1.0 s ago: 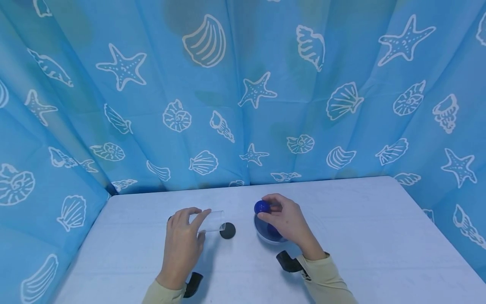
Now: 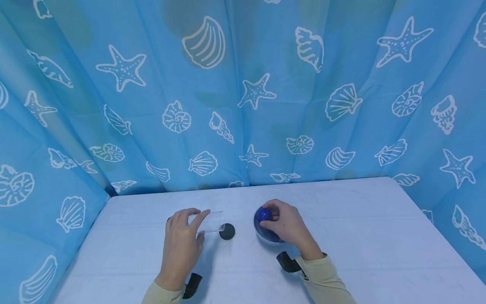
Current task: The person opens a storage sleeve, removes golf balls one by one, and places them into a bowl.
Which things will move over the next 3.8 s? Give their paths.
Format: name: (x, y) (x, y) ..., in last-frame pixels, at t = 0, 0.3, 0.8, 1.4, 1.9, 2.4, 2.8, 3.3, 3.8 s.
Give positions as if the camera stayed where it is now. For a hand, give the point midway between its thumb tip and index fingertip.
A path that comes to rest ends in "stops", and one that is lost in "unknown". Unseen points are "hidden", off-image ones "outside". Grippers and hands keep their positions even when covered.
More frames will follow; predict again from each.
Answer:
right hand: (265, 212) (264, 214) (265, 218) (266, 219) (265, 214) (258, 207) (251, 206) (243, 207) (237, 210)

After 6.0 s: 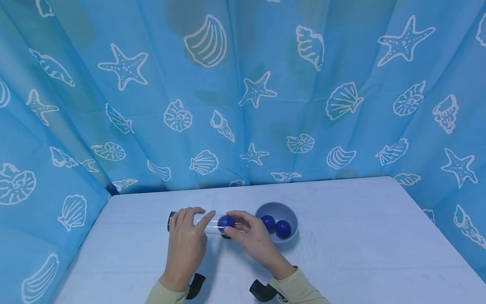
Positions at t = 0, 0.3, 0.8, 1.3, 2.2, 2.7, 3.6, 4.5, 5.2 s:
blue golf ball: (226, 224) (228, 224) (231, 219) (240, 211) (255, 205) (264, 203) (271, 208) (270, 212) (271, 216)
left hand: (215, 217) (215, 217) (214, 217) (213, 216) (211, 213) stops
right hand: (230, 216) (232, 215) (236, 211) (244, 205) (258, 199) (265, 198) (271, 202) (272, 207) (272, 209)

